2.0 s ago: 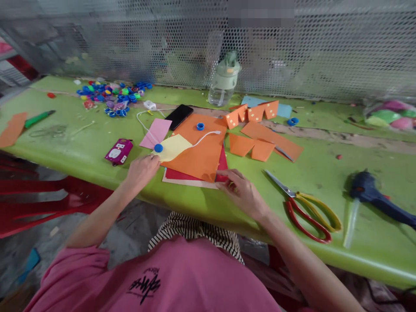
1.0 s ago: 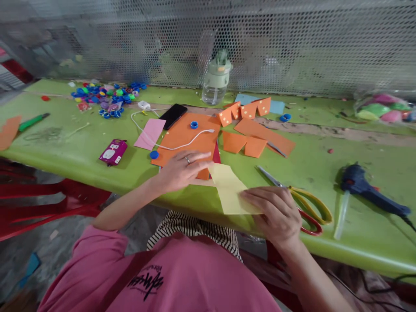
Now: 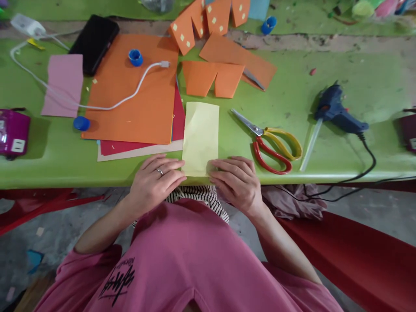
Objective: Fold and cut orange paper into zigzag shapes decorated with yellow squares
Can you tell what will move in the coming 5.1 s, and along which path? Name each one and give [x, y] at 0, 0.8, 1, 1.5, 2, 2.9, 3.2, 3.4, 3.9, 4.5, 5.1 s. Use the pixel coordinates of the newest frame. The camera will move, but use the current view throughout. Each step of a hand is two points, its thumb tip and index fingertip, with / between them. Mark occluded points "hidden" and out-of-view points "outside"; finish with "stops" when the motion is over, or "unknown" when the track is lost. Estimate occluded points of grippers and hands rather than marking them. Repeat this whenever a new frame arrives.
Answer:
yellow paper sheet: [201, 139] [204, 138] [201, 143] [200, 157] [200, 145] [194, 132] [192, 131] [192, 130] [189, 130] [187, 133] [193, 131]
left hand: [182, 175]/[183, 175] [188, 178]/[194, 171] [178, 177]/[187, 174] [159, 172]/[165, 171] [176, 173]/[184, 173] [181, 164]/[178, 165] [180, 161]/[175, 165] [178, 163]/[175, 166] [175, 165]/[176, 170] [179, 172]/[188, 168] [182, 169]/[192, 165]
right hand: [213, 176]/[208, 174] [207, 176]/[199, 172] [201, 177]/[194, 167] [223, 161]/[206, 154] [198, 180]/[196, 168] [207, 164]/[210, 166] [207, 162]/[211, 164] [207, 162]/[210, 164] [207, 163]/[210, 165] [215, 166]/[205, 162] [206, 165]/[204, 163]

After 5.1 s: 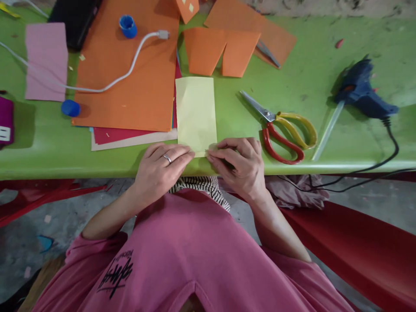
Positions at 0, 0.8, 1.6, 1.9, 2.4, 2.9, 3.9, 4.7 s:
yellow paper sheet: [196, 116] [204, 119] [206, 121] [204, 118] [205, 116] [205, 119] [204, 122] [222, 157]
left hand: [184, 159]/[195, 155] [194, 177]/[202, 161] [184, 179]/[185, 152] [193, 183]/[196, 156] [193, 178]/[199, 154] [189, 180]/[194, 155] [185, 173]/[184, 149] [225, 159]/[213, 145]
right hand: [210, 155]/[207, 153] [210, 166]/[203, 160] [207, 166]/[200, 159] [216, 163]/[212, 148] [201, 173]/[199, 154] [225, 168]/[222, 153] [220, 168]/[224, 152] [245, 167]/[245, 169]

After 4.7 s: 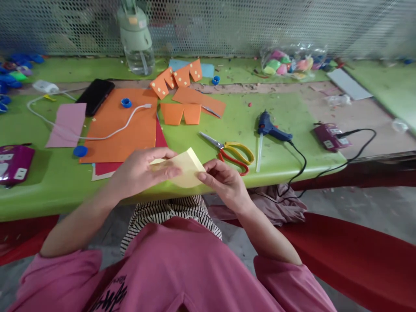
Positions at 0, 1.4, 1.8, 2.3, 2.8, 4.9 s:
yellow paper sheet: [182, 169] [131, 182] [135, 186] [132, 194] [131, 205] [137, 197]
scissors with red and yellow handles: [224, 149] [194, 191] [195, 193] [194, 195] [191, 200] hidden
left hand: [182, 169]/[178, 164] [142, 149]/[147, 145] [148, 161]/[151, 155] [151, 170]/[150, 165] [150, 181]/[152, 178] [156, 182]/[160, 180]
right hand: [195, 173]/[200, 177] [200, 208]/[188, 202] [197, 211]/[189, 200] [197, 214]/[191, 207] [198, 219]/[200, 214] unknown

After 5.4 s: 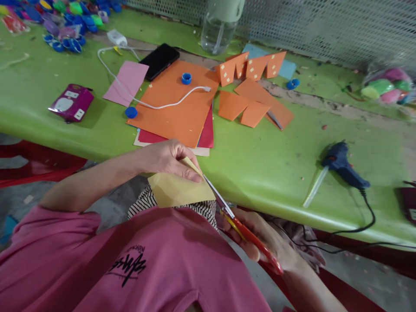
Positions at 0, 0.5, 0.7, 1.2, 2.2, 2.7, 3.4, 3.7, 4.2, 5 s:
yellow paper sheet: [180, 188] [182, 186] [183, 190] [182, 189] [186, 191] [181, 193] [182, 170] [178, 141] [173, 57] [185, 68]
scissors with red and yellow handles: [233, 218] [233, 215] [231, 214] [232, 212] [229, 210] [236, 185] [249, 145] [250, 132] [243, 139] [236, 143]
narrow yellow paper strip: hidden hidden hidden hidden hidden [215, 187] [219, 150] [221, 132] [223, 131] [220, 134]
left hand: [201, 181]/[199, 178] [202, 173]/[199, 172] [203, 175]/[198, 175] [203, 171]/[196, 175] [204, 175]/[200, 176] [207, 174]/[202, 176] [213, 145]/[210, 146] [203, 109]/[205, 112] [177, 12]/[170, 14] [199, 32]/[196, 27]
right hand: [241, 249]/[232, 234] [245, 241]/[228, 231] [252, 247]/[225, 228] [251, 246]/[228, 228] [249, 247]/[219, 223] unknown

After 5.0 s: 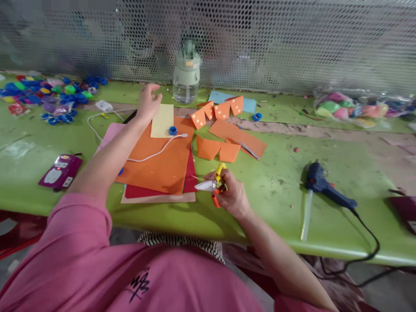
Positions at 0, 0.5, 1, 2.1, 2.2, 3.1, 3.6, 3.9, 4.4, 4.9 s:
scissors with red and yellow handles: [214, 185] [200, 206] [219, 174] [216, 192] [218, 193] [218, 192] [218, 194] [215, 202] [224, 201] [229, 204]
narrow yellow paper strip: [198, 178] [191, 187] [189, 188] [177, 193] [177, 193] [180, 188] [177, 193] [177, 193] [185, 225] [185, 212]
left hand: [166, 97]/[164, 93] [193, 193]/[190, 191] [190, 193]/[187, 193] [176, 195]/[170, 192] [172, 190]/[169, 188] [180, 197]/[185, 193] [187, 210]/[186, 198] [183, 198]/[183, 195] [183, 222]/[194, 226] [188, 219]/[194, 219]
right hand: [210, 188]/[211, 182] [198, 199]/[200, 199] [192, 186]/[206, 179] [185, 208]/[200, 199] [186, 207]/[201, 201] [188, 204]/[200, 198] [186, 207]/[201, 200] [186, 216]/[202, 206] [192, 214]/[205, 206] [194, 216]/[208, 206]

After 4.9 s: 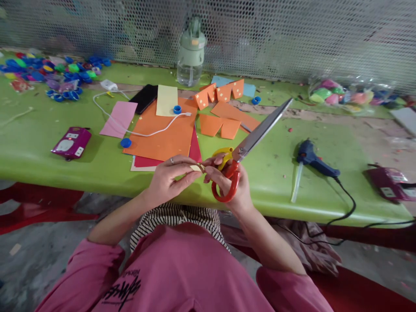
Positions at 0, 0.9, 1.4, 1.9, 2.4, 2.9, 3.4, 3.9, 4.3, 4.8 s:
scissors with red and yellow handles: [237, 156] [234, 164] [236, 162] [236, 162] [238, 164] [239, 162] [237, 161] [244, 160] [242, 160] [240, 165]
narrow yellow paper strip: [196, 167] [201, 165] [204, 165] [203, 167] [204, 166] [205, 170] [204, 169] [204, 169] [204, 169] [202, 164]
left hand: [199, 172]/[204, 173] [204, 172]/[195, 173] [208, 171]/[200, 164] [209, 173]/[201, 174] [209, 173]/[199, 176] [207, 177]/[201, 177] [206, 175]/[198, 176] [197, 168]/[197, 171] [205, 170]/[199, 170] [205, 168]/[198, 171]
right hand: [205, 167]/[216, 164] [203, 170]/[215, 167] [203, 168]/[218, 166] [206, 168]/[221, 165] [206, 171]/[220, 167] [207, 168]/[221, 167] [206, 167]/[221, 166] [212, 168]/[226, 167] [210, 167]/[224, 167] [204, 170]/[220, 170]

